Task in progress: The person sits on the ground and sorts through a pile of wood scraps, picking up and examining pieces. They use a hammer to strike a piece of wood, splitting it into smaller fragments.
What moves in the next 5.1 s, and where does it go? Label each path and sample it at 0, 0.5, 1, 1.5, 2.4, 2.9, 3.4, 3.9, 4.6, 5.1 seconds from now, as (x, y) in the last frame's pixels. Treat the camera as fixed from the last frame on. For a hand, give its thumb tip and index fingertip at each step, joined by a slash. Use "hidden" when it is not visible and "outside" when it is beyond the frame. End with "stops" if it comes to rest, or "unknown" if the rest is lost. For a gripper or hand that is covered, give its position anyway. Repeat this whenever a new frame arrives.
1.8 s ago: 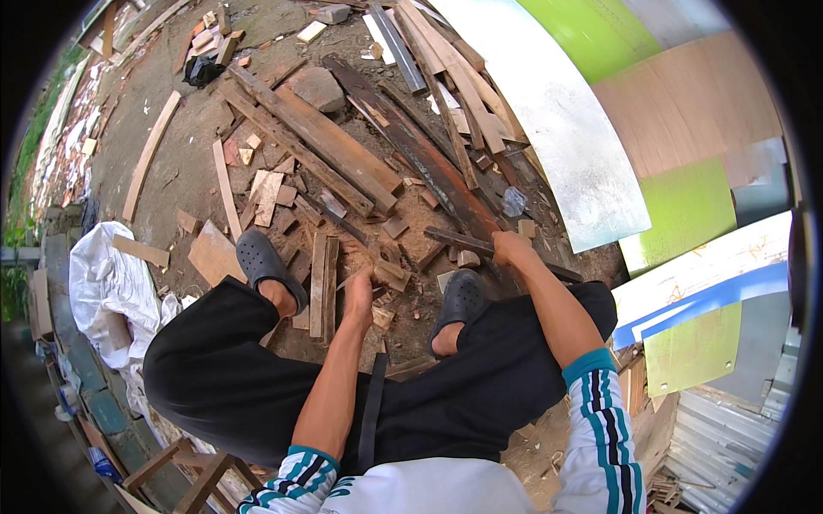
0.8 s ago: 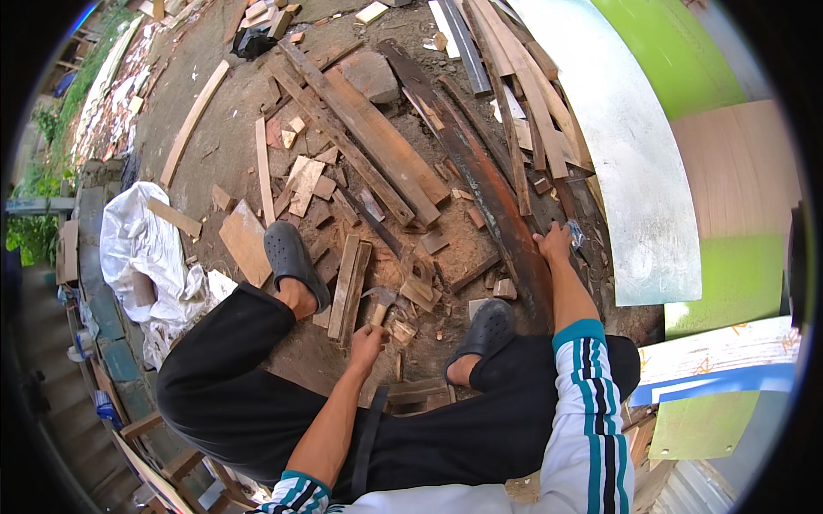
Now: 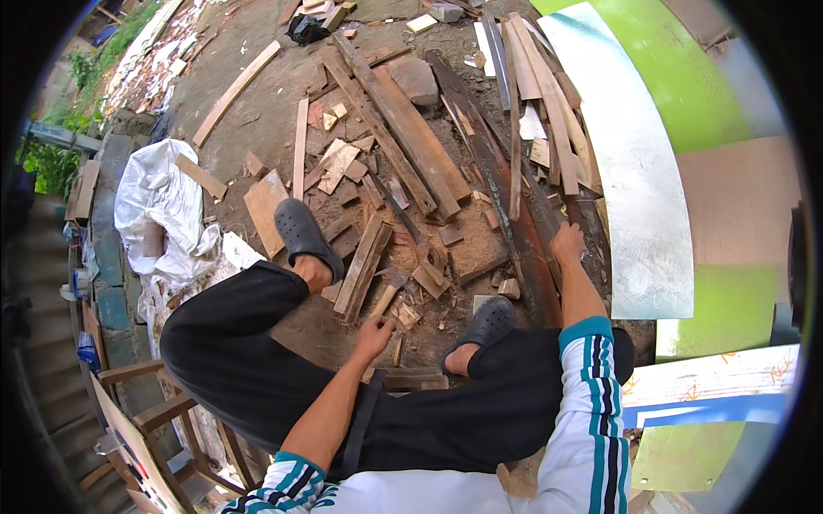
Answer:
long dark wooden slat: (545, 213) (615, 198) (375, 150) (229, 248) (259, 248) (256, 225) (245, 246) (263, 281) (256, 274) (259, 268)
claw hammer with wooden handle: (385, 298) (391, 293) (362, 315) stops
left hand: (394, 322)/(390, 329) (413, 299)/(411, 304) (324, 216)/(353, 201) (192, 235)/(210, 225) (230, 244)/(250, 235) (283, 228)/(299, 233) (217, 265)/(264, 251) (200, 279)/(218, 251) (206, 281)/(237, 248) (210, 272)/(245, 219)
right hand: (560, 233)/(568, 228) (701, 256)/(701, 244) (588, 213)/(590, 185) (381, 281)/(384, 225) (399, 253)/(417, 224) (389, 290)/(407, 255) (387, 336)/(397, 294) (384, 333)/(368, 282) (398, 288)/(403, 255) (393, 343)/(395, 305)

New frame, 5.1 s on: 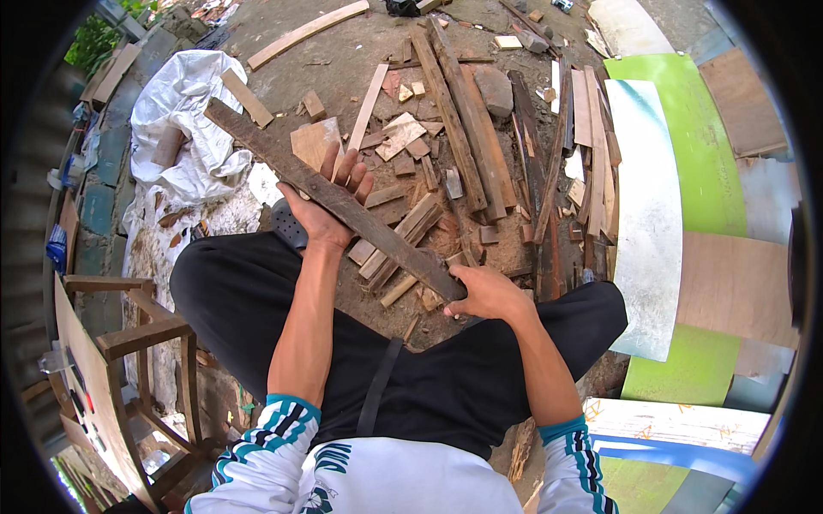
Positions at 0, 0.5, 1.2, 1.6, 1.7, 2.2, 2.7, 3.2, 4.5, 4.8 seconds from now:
long dark wooden slat: (337, 200) (347, 216) (367, 187) (373, 218) (369, 220) (365, 260) (386, 250) (428, 226) (429, 233) (433, 232)
claw hammer with wooden handle: (404, 285) (404, 285) (404, 285) (404, 285) (404, 285) (407, 279) (428, 262) (478, 295) (450, 227) (446, 268)
left hand: (273, 186)/(336, 146) (256, 183)/(310, 147) (374, 183)/(390, 193) (388, 219)/(381, 222) (388, 224)/(381, 227) (378, 262)/(375, 270) (400, 264)/(390, 256) (410, 256)/(387, 255) (398, 277)/(394, 274) (400, 278)/(397, 273)
right hand: (450, 314)/(455, 279) (462, 316)/(453, 268) (425, 263)/(420, 292) (470, 271)/(477, 278) (469, 285)/(473, 293) (411, 277)/(413, 289) (417, 265)/(420, 274) (465, 291)/(469, 300) (452, 238)/(461, 247) (450, 274)/(459, 279)

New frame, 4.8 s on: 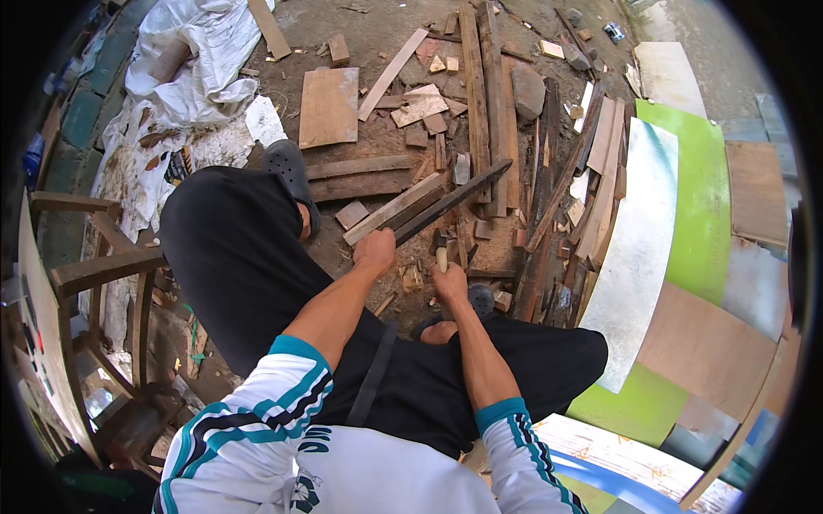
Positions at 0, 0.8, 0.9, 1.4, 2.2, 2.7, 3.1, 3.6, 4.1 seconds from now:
claw hammer with wooden handle: (442, 257) (473, 228) (478, 229) (477, 230) (456, 244) (457, 248) (481, 248) (473, 244) (450, 248)
right hand: (435, 260)/(442, 266) (453, 239)/(456, 245) (454, 236)/(456, 242) (455, 238)/(455, 247) (438, 256)/(441, 264) (436, 259)/(440, 264) (444, 253)/(449, 254) (448, 249)/(454, 249) (426, 257)/(433, 255)

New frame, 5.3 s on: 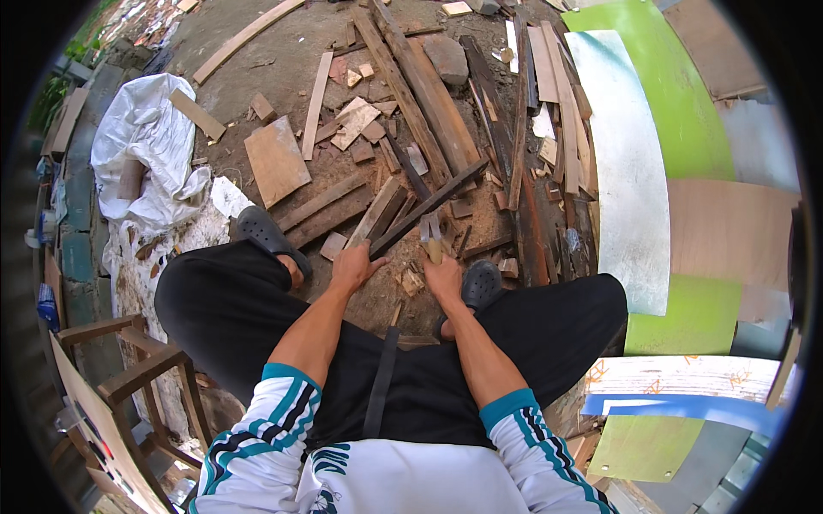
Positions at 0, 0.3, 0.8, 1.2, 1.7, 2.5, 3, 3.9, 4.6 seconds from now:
long dark wooden slat: (411, 217) (393, 194) (384, 181) (380, 184) (371, 182) (366, 174) (367, 169) (383, 193) (389, 195)
claw hammer with wooden handle: (433, 245) (447, 246) (455, 242) (443, 236) (506, 241) (566, 246) (504, 223) (477, 216) (431, 227)
thin dark flat strip: (409, 170) (409, 170) (409, 170) (409, 170) (444, 174) (494, 183) (479, 169) (479, 169) hidden
left hand: (384, 261)/(366, 249) (374, 219)/(357, 210) (357, 200)/(352, 185) (347, 204)/(348, 184) (343, 199)/(343, 189) (333, 201)/(329, 191) (331, 192)/(330, 184) (349, 212)/(350, 199) (362, 214)/(357, 188)
right hand: (425, 257)/(431, 261) (434, 255)/(438, 262) (447, 250)/(459, 252) (442, 251)/(453, 244) (517, 254)/(522, 248) (564, 263)/(570, 253) (501, 241)/(513, 236) (465, 228)/(472, 242) (419, 235)/(428, 245)

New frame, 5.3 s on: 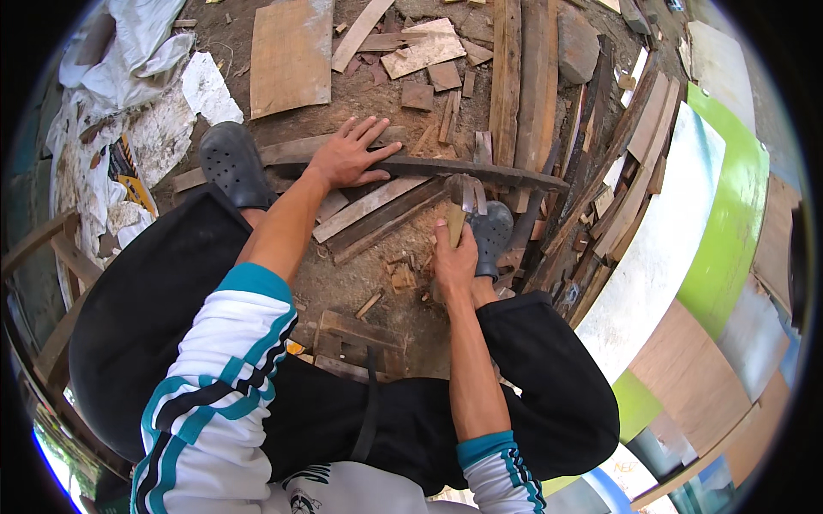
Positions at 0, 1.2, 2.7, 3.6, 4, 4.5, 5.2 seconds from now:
claw hammer with wooden handle: (459, 218) (450, 217) (463, 217) (492, 263) (450, 225) (450, 214) (466, 224)
right hand: (441, 223)/(446, 230) (436, 229)/(437, 242) (433, 224)/(439, 232) (461, 276)/(465, 289) (427, 234)/(428, 246) (430, 223)/(432, 231) (440, 230)/(441, 240)

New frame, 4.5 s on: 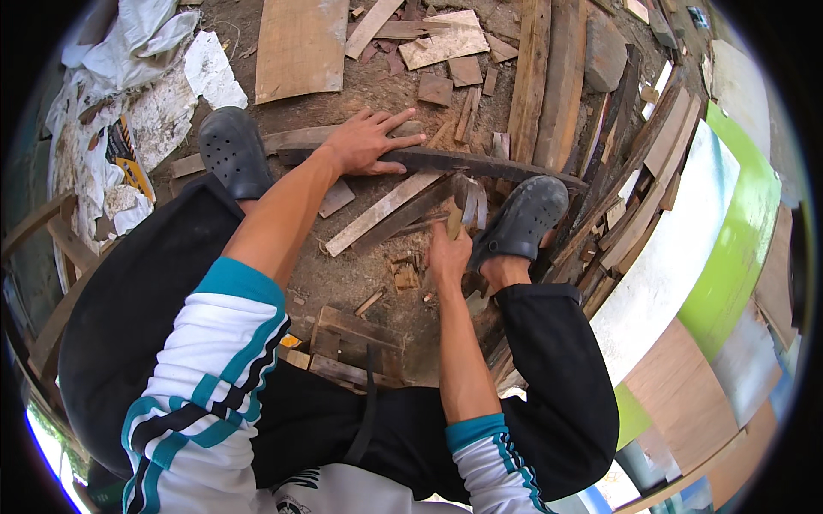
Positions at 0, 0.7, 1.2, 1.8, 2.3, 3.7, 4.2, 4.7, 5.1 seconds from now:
claw hammer with wooden handle: (459, 216) (475, 228) (487, 217) (483, 215) (480, 210) (459, 207) (442, 219) (460, 313) (476, 310)
left hand: (403, 171)/(425, 138) (406, 173)/(424, 142) (406, 173)/(424, 141) (404, 173)/(423, 139) (406, 174)/(424, 139) (410, 172)/(426, 136) (408, 174)/(424, 135) (366, 166)/(369, 135) (371, 190)/(362, 150)
right hand: (438, 224)/(439, 232) (448, 232)/(448, 244) (452, 220)/(452, 230) (458, 225)/(456, 237) (453, 217)/(455, 230) (454, 223)/(462, 225) (438, 244)/(449, 242) (446, 340)/(456, 334) (452, 329)/(454, 328)

